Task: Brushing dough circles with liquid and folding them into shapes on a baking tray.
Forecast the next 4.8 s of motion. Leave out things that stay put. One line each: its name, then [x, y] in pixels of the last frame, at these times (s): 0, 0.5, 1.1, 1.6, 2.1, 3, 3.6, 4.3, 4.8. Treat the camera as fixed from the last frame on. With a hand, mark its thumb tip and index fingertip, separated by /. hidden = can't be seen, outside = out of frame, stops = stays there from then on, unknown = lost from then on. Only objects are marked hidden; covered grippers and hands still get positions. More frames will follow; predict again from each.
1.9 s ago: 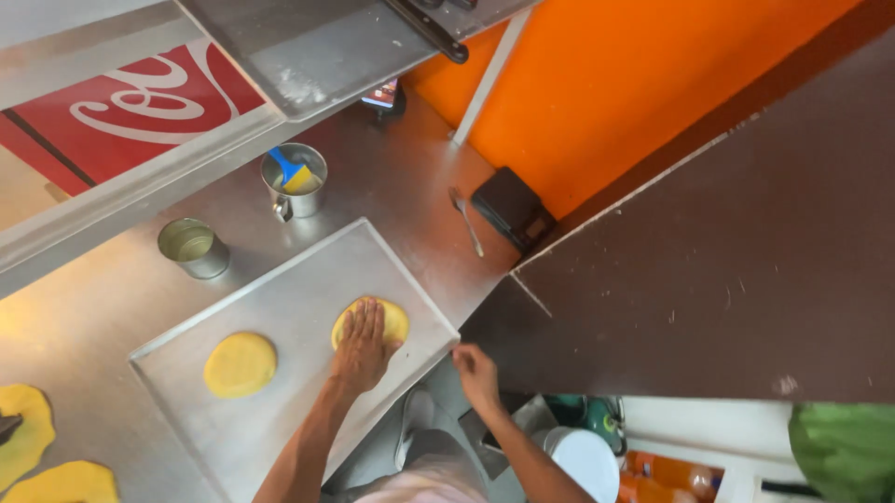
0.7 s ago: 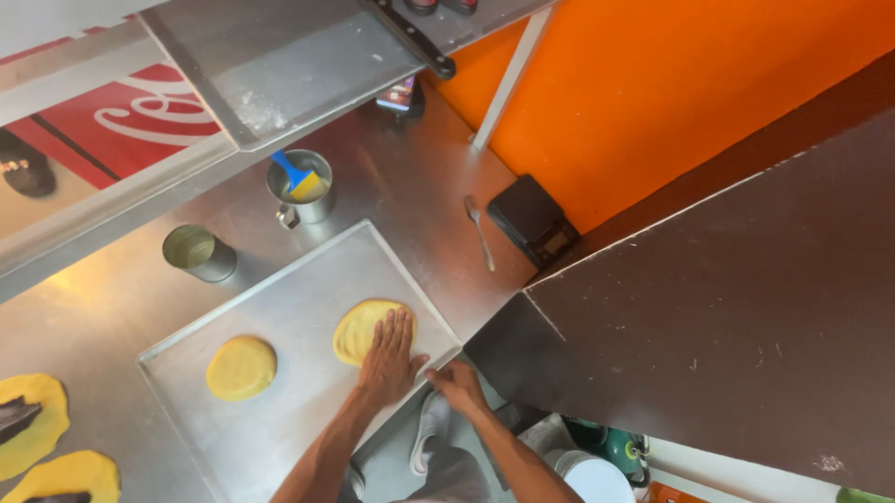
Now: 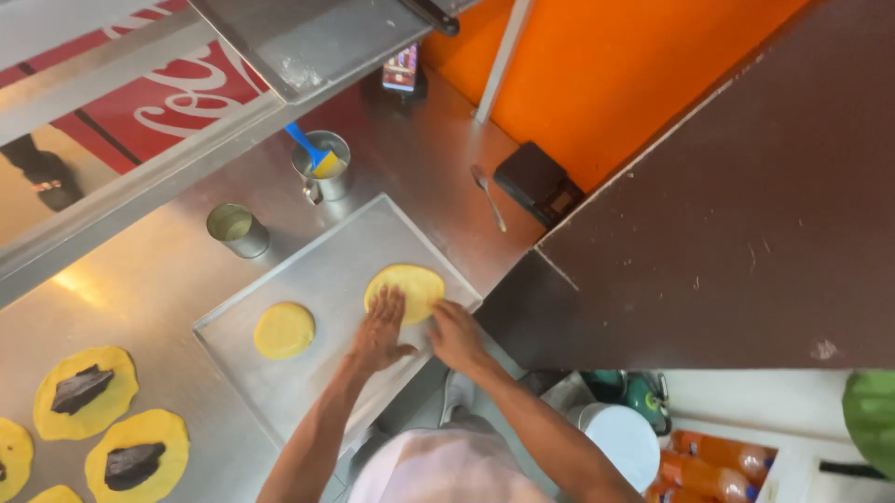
left hand: [413, 355]/[402, 295] [378, 361]/[385, 304] [391, 364]/[393, 309] [420, 366]/[405, 316] [403, 366]/[391, 314] [397, 322]/[401, 285] [395, 306]/[403, 270] [380, 311]/[372, 274] [410, 301]/[408, 268]
right hand: [429, 328]/[429, 308] [377, 347]/[387, 304] [394, 337]/[392, 308] [417, 348]/[408, 317] [396, 359]/[396, 326] [386, 315]/[401, 286] [387, 297]/[399, 269] [370, 304]/[377, 272] [424, 281]/[423, 278]

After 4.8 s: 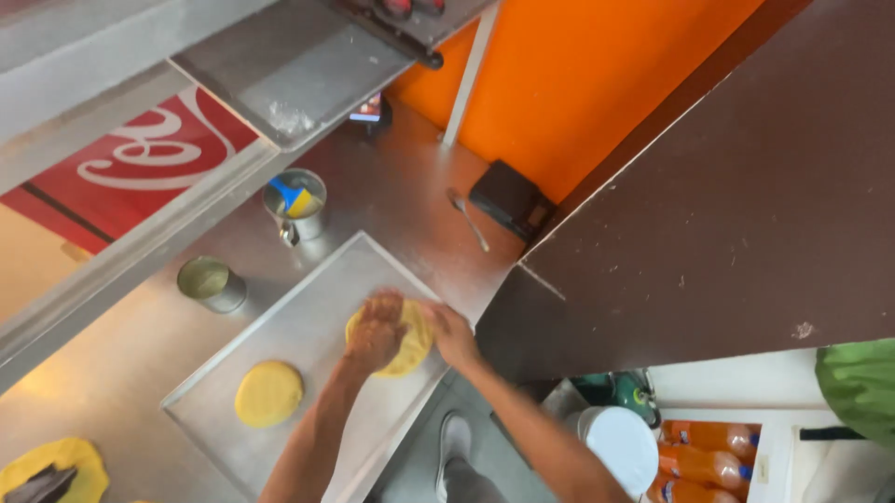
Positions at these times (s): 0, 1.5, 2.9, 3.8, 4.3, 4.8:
left hand: [406, 329]/[399, 295] [444, 359]/[441, 324] [395, 416]/[388, 355] [405, 363]/[382, 335] [386, 339]/[354, 324] [379, 337]/[358, 308]
right hand: [422, 308]/[418, 305] [440, 364]/[442, 372] [387, 400]/[390, 361] [413, 358]/[402, 335] [384, 343]/[373, 313] [369, 333]/[359, 305]

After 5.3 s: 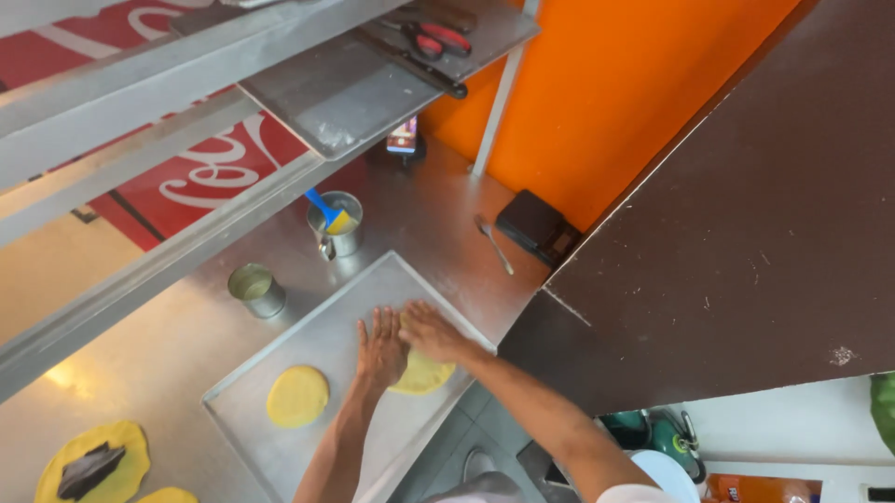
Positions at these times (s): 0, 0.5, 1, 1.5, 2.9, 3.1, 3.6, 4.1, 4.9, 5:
left hand: [407, 343]/[397, 314] [413, 352]/[408, 318] [432, 342]/[430, 310] [446, 355]/[450, 329] [449, 429]/[426, 375] [450, 446]/[430, 390] [449, 445]/[430, 394] [440, 411]/[419, 380] [447, 417]/[430, 371] [446, 424]/[426, 373]
right hand: [399, 334]/[402, 313] [408, 347]/[419, 318] [448, 306]/[439, 302] [563, 440]/[542, 439] [434, 417]/[426, 373] [440, 434]/[432, 382] [445, 441]/[433, 393] [464, 405]/[456, 371] [445, 406]/[434, 367] [435, 418]/[425, 373]

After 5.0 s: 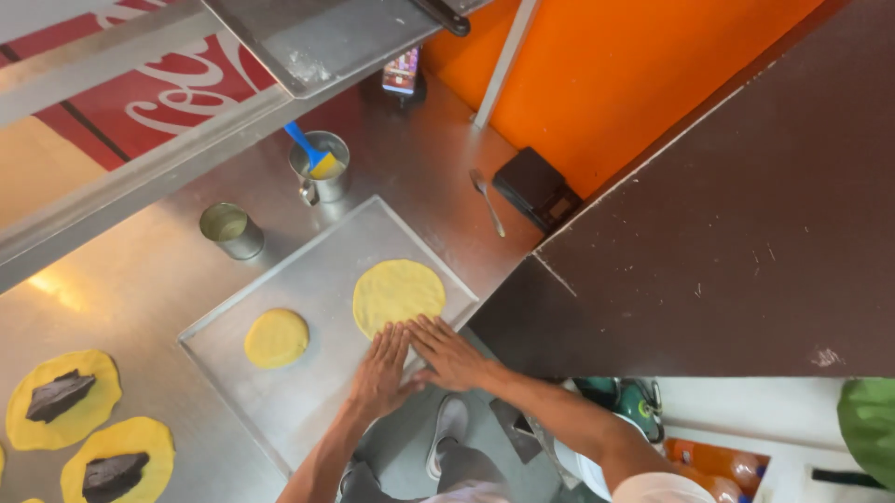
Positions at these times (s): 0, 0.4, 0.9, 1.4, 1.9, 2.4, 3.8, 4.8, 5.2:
left hand: [423, 381]/[407, 331] [423, 370]/[412, 331] [446, 367]/[433, 324] [398, 351]/[383, 315] [386, 305]/[370, 275] [391, 278]/[385, 246] [450, 333]/[449, 298] [431, 361]/[428, 325] [412, 379]/[405, 334]
right hand: [412, 377]/[406, 331] [426, 367]/[423, 330] [433, 335]/[428, 305] [394, 328]/[410, 297] [392, 294]/[407, 267] [411, 247]/[406, 238] [434, 338]/[444, 348] [432, 341]/[444, 347] [403, 369]/[407, 337]

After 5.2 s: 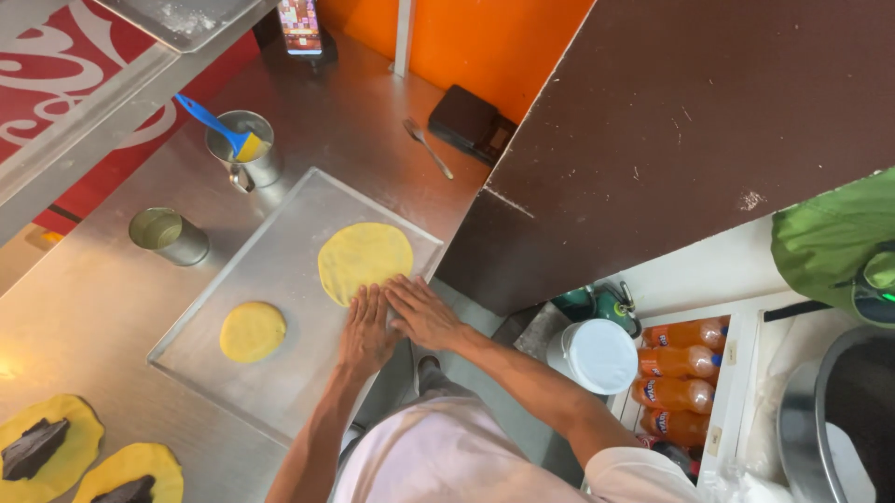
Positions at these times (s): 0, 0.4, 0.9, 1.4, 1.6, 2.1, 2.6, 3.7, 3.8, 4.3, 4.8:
left hand: [402, 333]/[384, 293] [408, 340]/[389, 295] [411, 339]/[388, 298] [392, 326]/[369, 298] [382, 321]/[344, 291] [351, 280]/[318, 263] [391, 312]/[363, 278] [435, 331]/[399, 285] [436, 322]/[398, 283] [413, 318]/[380, 280] [393, 323]/[367, 287]
right hand: [390, 324]/[385, 293] [395, 325]/[389, 292] [407, 312]/[401, 281] [381, 318]/[375, 293] [355, 294]/[343, 260] [343, 255]/[330, 237] [374, 229]/[361, 217] [417, 314]/[400, 277] [421, 316]/[398, 276] [422, 288]/[399, 259] [412, 267]/[396, 245]

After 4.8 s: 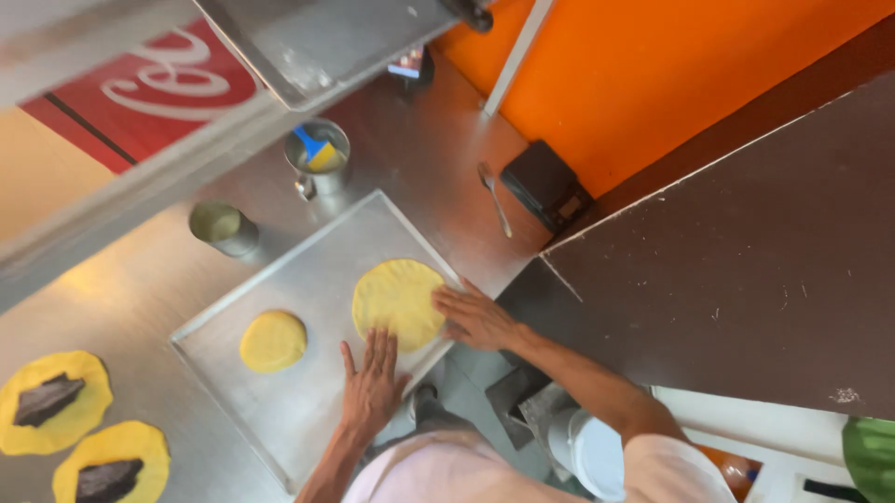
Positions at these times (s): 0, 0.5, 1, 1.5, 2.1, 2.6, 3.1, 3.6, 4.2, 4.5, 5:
left hand: [407, 377]/[393, 336] [377, 341]/[367, 306] [405, 291]/[391, 258] [251, 322]/[221, 305] [252, 233]/[240, 227] [204, 216]/[200, 217] [117, 291]/[174, 266] [171, 301]/[214, 291] [292, 373]/[283, 329] [298, 377]/[287, 322] [180, 420]/[180, 378]
right hand: [443, 332]/[434, 302] [412, 345]/[416, 315] [393, 361]/[395, 356] [221, 250]/[216, 231] [189, 223]/[188, 208] [150, 223]/[147, 215] [221, 324]/[202, 306] [222, 409]/[230, 342] [286, 339]/[274, 301] [295, 349]/[293, 318] [234, 383]/[235, 341]

